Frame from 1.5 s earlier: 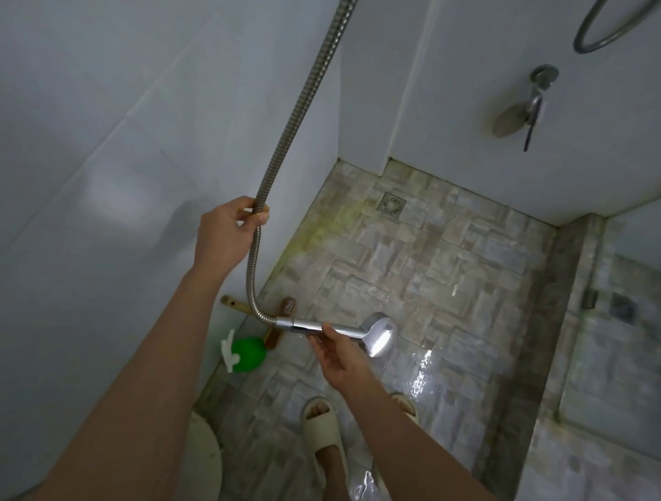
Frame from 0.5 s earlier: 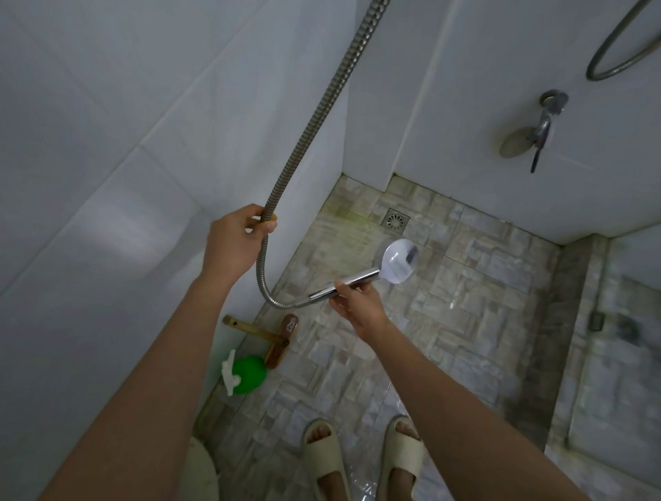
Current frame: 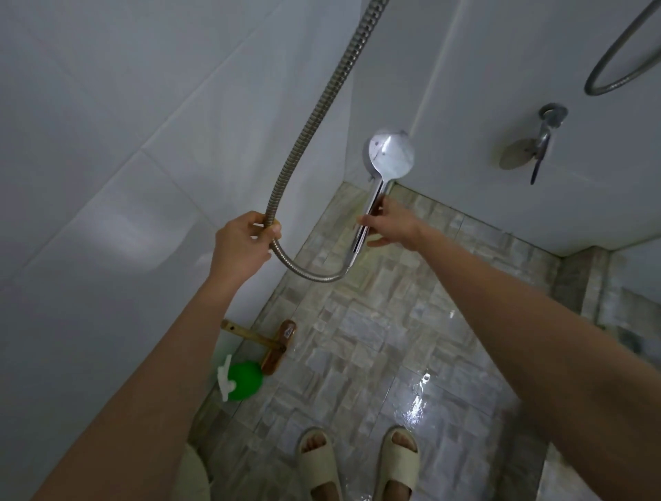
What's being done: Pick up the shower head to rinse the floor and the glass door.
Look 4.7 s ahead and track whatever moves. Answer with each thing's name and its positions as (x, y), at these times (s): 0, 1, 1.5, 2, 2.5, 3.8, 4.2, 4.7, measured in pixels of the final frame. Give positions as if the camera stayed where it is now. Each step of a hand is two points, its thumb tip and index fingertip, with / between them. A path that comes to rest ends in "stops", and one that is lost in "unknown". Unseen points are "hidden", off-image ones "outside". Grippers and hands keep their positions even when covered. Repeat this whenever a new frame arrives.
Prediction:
chrome shower head: (381, 186) (373, 245) (401, 353) (440, 372) (476, 407) (379, 365) (380, 353) (402, 312)
flexible metal shower hose: (273, 207) (287, 214) (306, 225) (329, 231) (364, 246) (281, 232) (275, 225) (278, 223)
left hand: (277, 225)/(277, 226) (290, 232)/(289, 234) (308, 243)/(310, 240) (332, 250)/(332, 251) (365, 268)/(363, 266) (282, 248)/(287, 244) (277, 242)/(282, 236) (280, 238)/(285, 233)
right hand: (358, 220)/(362, 213) (340, 270)/(346, 263) (367, 348)/(364, 348) (402, 356)/(404, 355) (436, 384)/(444, 384) (345, 356)/(344, 360) (343, 347)/(342, 346) (362, 314)/(366, 309)

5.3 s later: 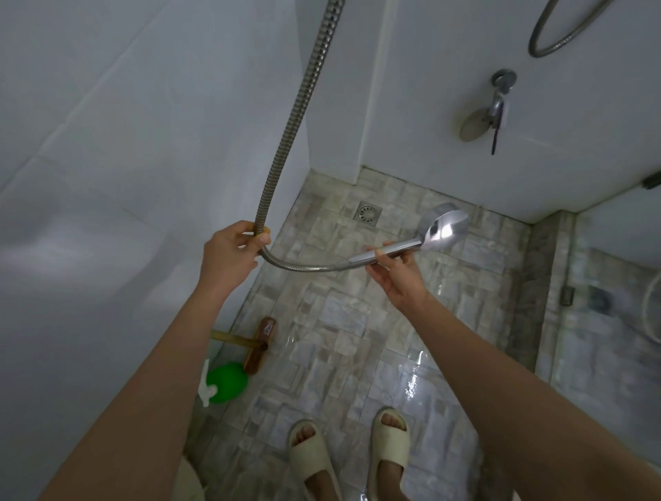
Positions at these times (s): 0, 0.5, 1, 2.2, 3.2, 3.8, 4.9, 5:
chrome shower head: (418, 243) (474, 223) (495, 230) (468, 388) (364, 343) (370, 303) (530, 329) (555, 329)
flexible metal shower hose: (261, 215) (306, 213) (316, 196) (346, 227) (243, 220) (230, 217) (375, 227) (395, 224)
left hand: (266, 233)/(269, 230) (314, 234)/(314, 234) (328, 206)/(325, 223) (350, 251)/(357, 247) (250, 236)/(254, 232) (235, 231)/(240, 226) (380, 249)/(378, 246) (400, 249)/(399, 247)
right hand: (376, 252)/(384, 246) (428, 232)/(438, 226) (448, 237)/(456, 230) (428, 371)/(431, 371) (332, 346)/(332, 346) (335, 310)/(337, 307) (480, 316)/(487, 313) (504, 314)/(510, 311)

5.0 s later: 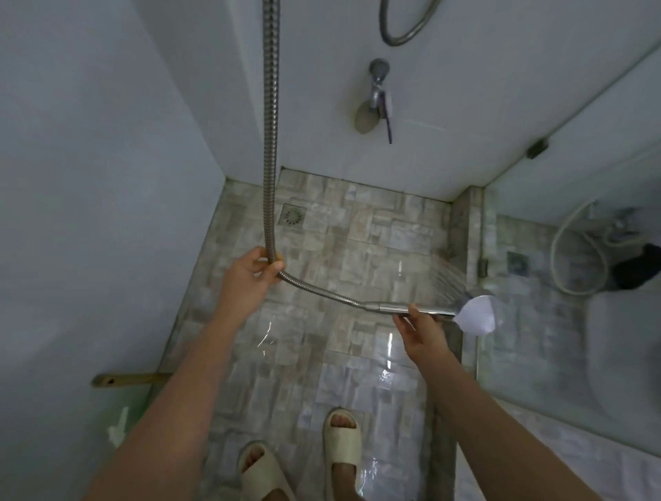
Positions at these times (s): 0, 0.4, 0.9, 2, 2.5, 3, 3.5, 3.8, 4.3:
chrome shower head: (449, 313) (463, 275) (376, 219) outside hidden hidden hidden hidden hidden
flexible metal shower hose: (270, 240) (281, 223) (229, 196) outside outside outside outside outside hidden
left hand: (280, 265)/(279, 263) (294, 248)/(297, 244) (235, 214)/(236, 209) outside outside outside outside outside unknown
right hand: (404, 307)/(411, 302) (416, 279)/(424, 274) (344, 239)/(349, 230) (464, 13)/(462, 3) unknown

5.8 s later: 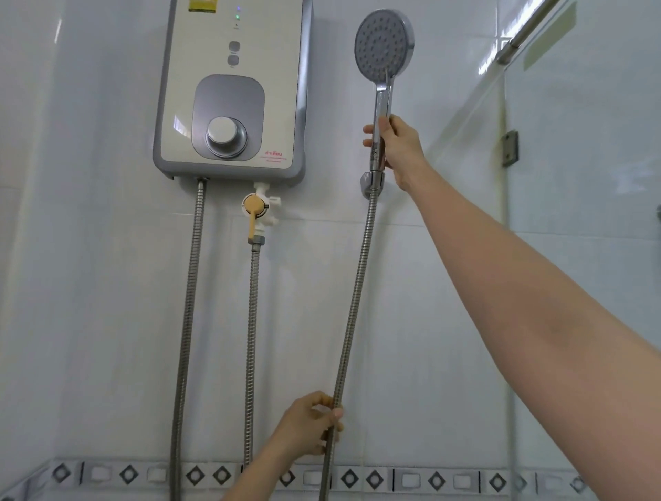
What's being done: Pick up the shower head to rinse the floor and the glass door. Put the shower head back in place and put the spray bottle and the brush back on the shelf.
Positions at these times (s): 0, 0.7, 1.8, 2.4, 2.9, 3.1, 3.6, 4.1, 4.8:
chrome shower head: (383, 88) (358, 96) hidden hidden hidden hidden hidden hidden hidden
flexible metal shower hose: (338, 398) outside hidden hidden hidden hidden hidden hidden hidden
left hand: (342, 407)/(339, 417) outside unknown
right hand: (382, 122)/(370, 126) (273, 379)/(262, 359) unknown

